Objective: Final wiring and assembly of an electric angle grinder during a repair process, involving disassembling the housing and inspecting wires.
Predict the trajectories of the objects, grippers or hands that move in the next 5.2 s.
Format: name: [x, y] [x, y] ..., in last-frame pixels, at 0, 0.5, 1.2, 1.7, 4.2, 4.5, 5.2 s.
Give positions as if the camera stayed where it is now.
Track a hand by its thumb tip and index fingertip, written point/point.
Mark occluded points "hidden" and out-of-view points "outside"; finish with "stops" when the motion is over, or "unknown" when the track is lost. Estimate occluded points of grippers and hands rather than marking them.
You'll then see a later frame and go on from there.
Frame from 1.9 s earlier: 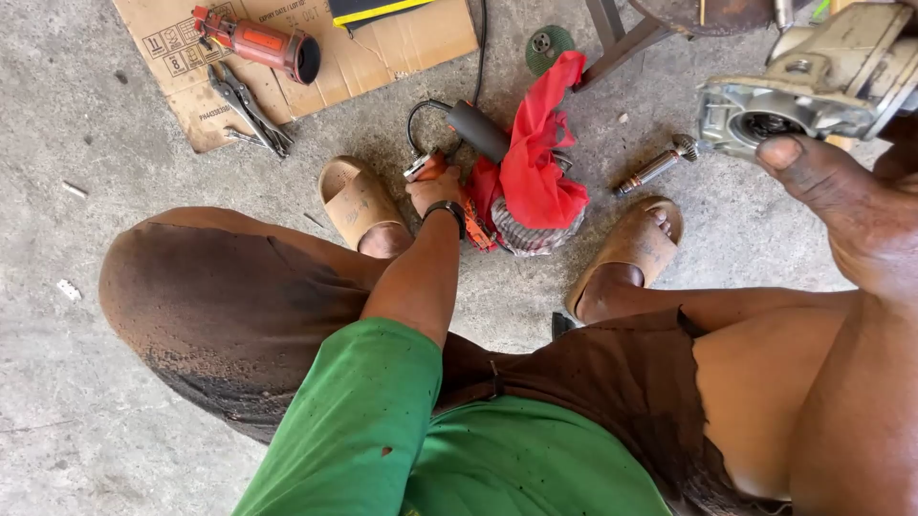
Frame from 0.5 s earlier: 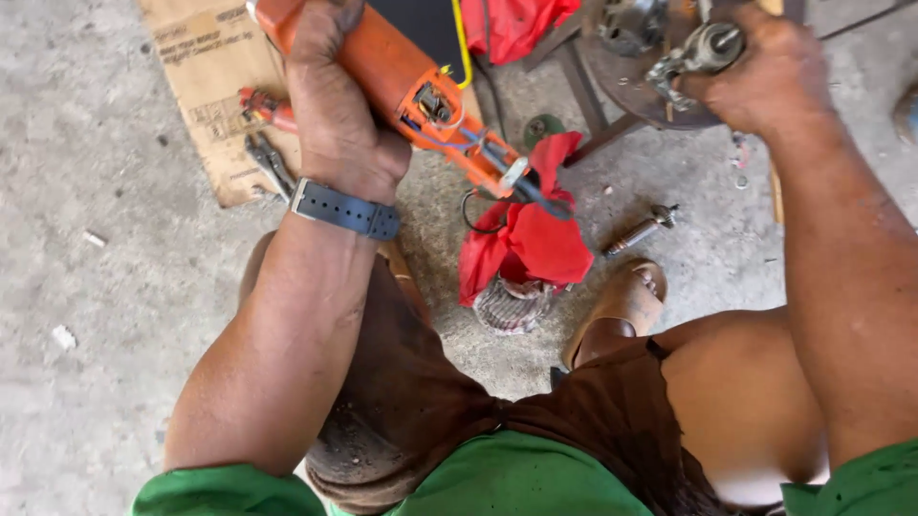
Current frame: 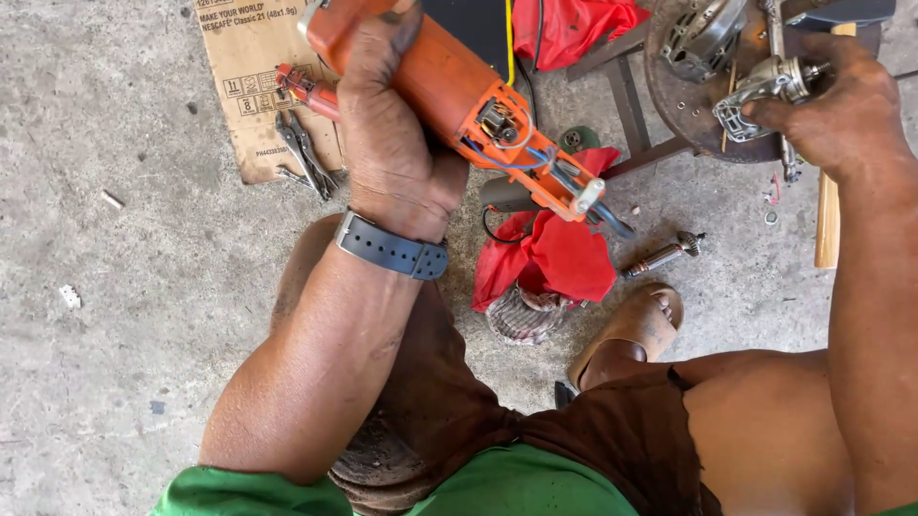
orange angle grinder body: [448, 89] [451, 111] [509, 141] [551, 195] [568, 283] [566, 275] [562, 276]
silver metal gear housing: [760, 97] [761, 106] [759, 121] stops
dark grey grinder rear cover: [509, 193] [509, 193] hidden hidden [537, 165] [518, 163] [513, 161]
left hand: [405, 12]/[394, 29] [417, 37]/[400, 25] [481, 95]/[466, 69] [540, 180]/[534, 125] [610, 308]/[591, 250] [597, 297]/[573, 242] [587, 300]/[576, 245]
right hand: [744, 109]/[798, 45] [821, 47]/[827, 28] [543, 245]/[568, 181] [540, 267]/[572, 171] unknown

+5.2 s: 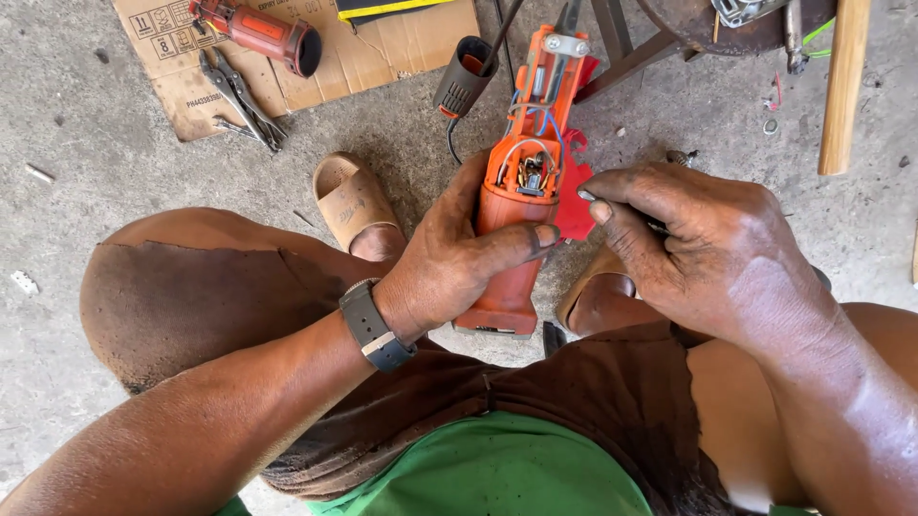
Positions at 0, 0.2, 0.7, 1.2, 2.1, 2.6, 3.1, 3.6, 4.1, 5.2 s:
orange angle grinder body: [519, 208] [522, 208] [531, 209] [529, 227] [524, 221] [502, 215] [476, 202] [463, 199] [469, 201] [483, 197]
yellow and black screwdriver: [660, 226] [672, 223] [850, 244] [856, 259] [579, 180] [752, 172] [569, 220] [539, 223] stops
dark grey grinder rear cover: [465, 77] [474, 73] [477, 68] [467, 80] [433, 96] [437, 91] [439, 69] hidden hidden [424, 90]
thin wooden stick: [716, 27] [716, 27] [716, 27] [716, 27] [716, 27] [716, 27] [716, 27] [716, 27] [716, 21] [724, 112]
left hand: [546, 233]/[535, 170] [550, 232]/[543, 162] [555, 219]/[532, 133] [528, 165]/[555, 162] [514, 151]/[554, 160] [486, 152]/[516, 168] [468, 137]/[483, 171] [440, 132]/[468, 158] [447, 135]/[479, 156] [457, 125]/[507, 118]
right hand: [600, 205]/[586, 189] [604, 201]/[588, 184] [616, 181]/[594, 166] [613, 189]/[590, 180] [614, 177]/[596, 161] [703, 69]/[697, 56] [564, 168]/[560, 168] [662, 118]/[657, 115] [710, 48]/[707, 48] [703, 171]/[709, 140]

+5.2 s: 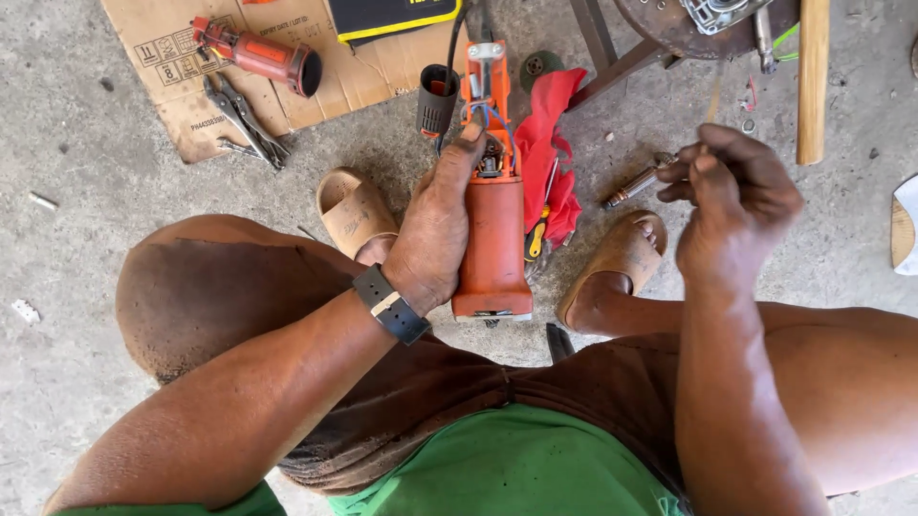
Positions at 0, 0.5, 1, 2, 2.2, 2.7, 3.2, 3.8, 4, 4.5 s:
orange angle grinder body: [493, 198] [491, 206] [517, 223] [468, 205] [478, 206] [493, 208] [518, 216] [516, 224] [520, 246] [594, 310]
yellow and black screwdriver: [541, 222] [541, 222] [541, 222] [541, 222] [541, 222] [541, 222] [552, 227] [564, 232] [644, 203] [714, 245]
dark grey grinder rear cover: [436, 100] [433, 105] [447, 100] [440, 85] [445, 82] [450, 100] [444, 114] [438, 138] [437, 185] hidden
thin wooden stick: [713, 107] [610, 166] [568, 167] hidden hidden [578, 208] [578, 208] [578, 208] [578, 208] hidden
left hand: [470, 131]/[511, 124] [478, 136]/[498, 149] [515, 153]/[542, 178] [453, 145]/[483, 162] [462, 144]/[491, 157] [467, 130]/[514, 164] [491, 133]/[542, 174] [488, 132]/[543, 164] [467, 178]/[534, 203] [647, 341]/[598, 264]
right hand: [695, 165]/[698, 136] [578, 218]/[572, 204] [611, 162]/[584, 158] [570, 196]/[565, 185] [549, 192]/[543, 186] [536, 202]/[539, 202] [534, 206]/[539, 205] [579, 191]/[581, 198] [675, 129]/[665, 142] unknown

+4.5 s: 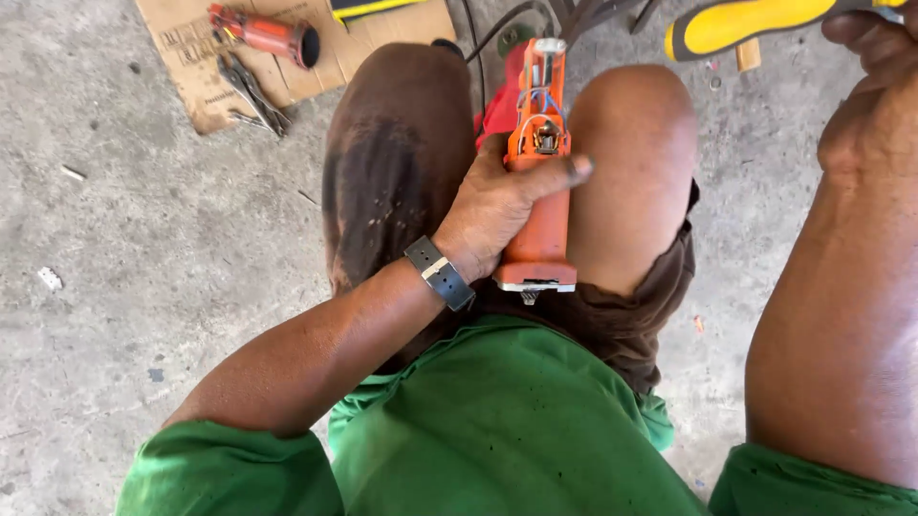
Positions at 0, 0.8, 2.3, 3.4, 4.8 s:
orange angle grinder body: [541, 169] [545, 229] [534, 230] stops
yellow and black screwdriver: [639, 98] [799, 110] [615, 273] [682, 313] [583, 406]
left hand: [576, 163]/[546, 141] [580, 241]/[548, 218] [599, 261]/[596, 187] [568, 276]/[562, 250] [566, 310]/[547, 289]

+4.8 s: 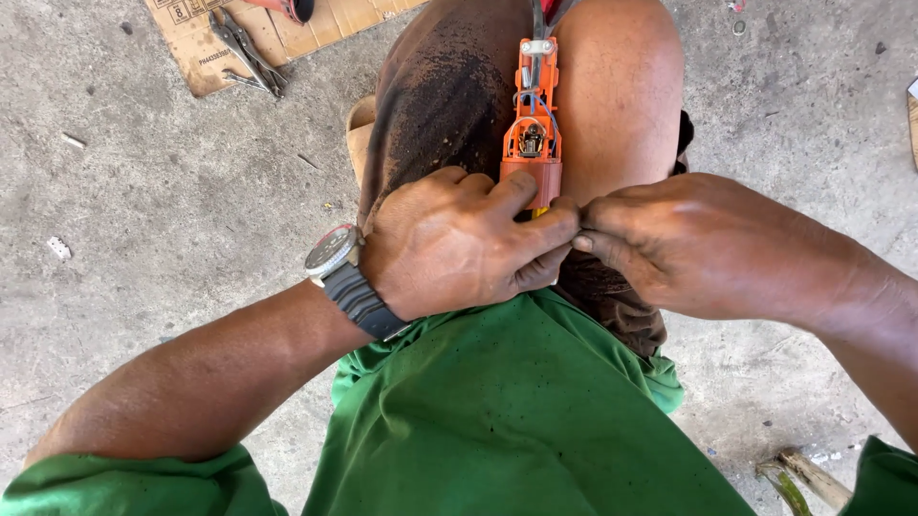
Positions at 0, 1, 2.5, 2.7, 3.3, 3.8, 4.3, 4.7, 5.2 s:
orange angle grinder body: [532, 165] [532, 165] [554, 178] [568, 183] [550, 165] outside outside outside outside
yellow and black screwdriver: [552, 214] [566, 218] [599, 239] [616, 240] [641, 219] outside outside outside outside
left hand: [567, 242]/[546, 219] [574, 244]/[555, 186] [540, 182]/[527, 153] [533, 161]/[524, 144] [515, 103]/[554, 109] outside outside outside outside
right hand: [587, 256]/[619, 263] [610, 232]/[600, 214] [567, 257]/[578, 189] [575, 259]/[601, 190] [610, 238]/[614, 181] outside outside outside outside

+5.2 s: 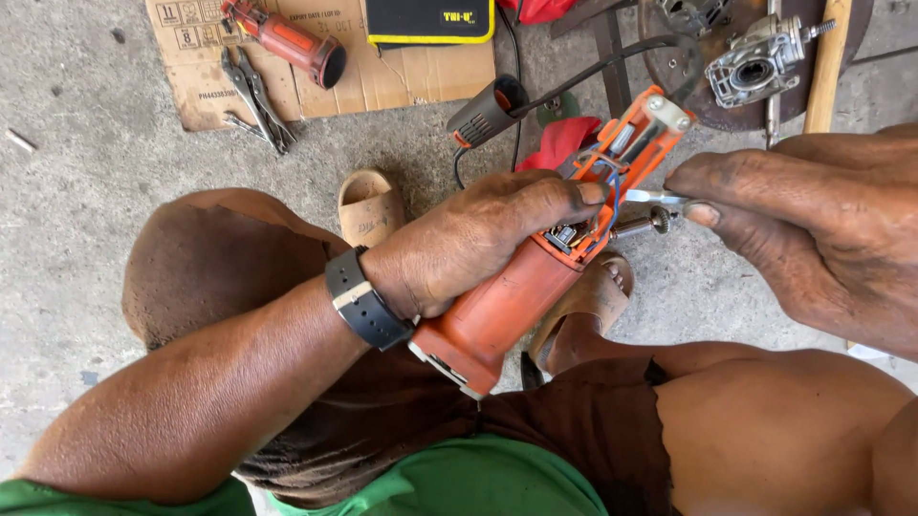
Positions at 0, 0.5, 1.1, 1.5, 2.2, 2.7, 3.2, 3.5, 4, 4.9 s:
orange angle grinder body: [538, 269] [537, 283] [551, 286] [548, 279] [548, 282] [549, 280] [549, 280] [548, 275] [555, 276] [565, 268]
yellow and black screwdriver: [660, 198] [637, 242] [617, 241] [675, 227] hidden hidden hidden hidden [656, 225] [736, 239]
dark grey grinder rear cover: [486, 112] [479, 142] [492, 141] [483, 141] [481, 139] [476, 143] [477, 143] [476, 144] [472, 147] [464, 143]
left hand: [594, 189]/[608, 225] [589, 208]/[601, 244] [604, 221]/[576, 256] [598, 213]/[584, 251] [597, 211]/[570, 241] [594, 206]/[575, 237] [597, 208]/[570, 243] [595, 201]/[560, 251] [595, 197]/[568, 247] [596, 190]/[625, 210]
right hand: [689, 203]/[661, 176] [680, 236]/[659, 237] [648, 243]/[663, 226] [611, 239]/[645, 229] [609, 247]/[641, 262] [606, 241]/[603, 269] [604, 242]/[636, 278] [610, 239]/[651, 236] [594, 236]/[703, 236] [613, 226]/[618, 219]

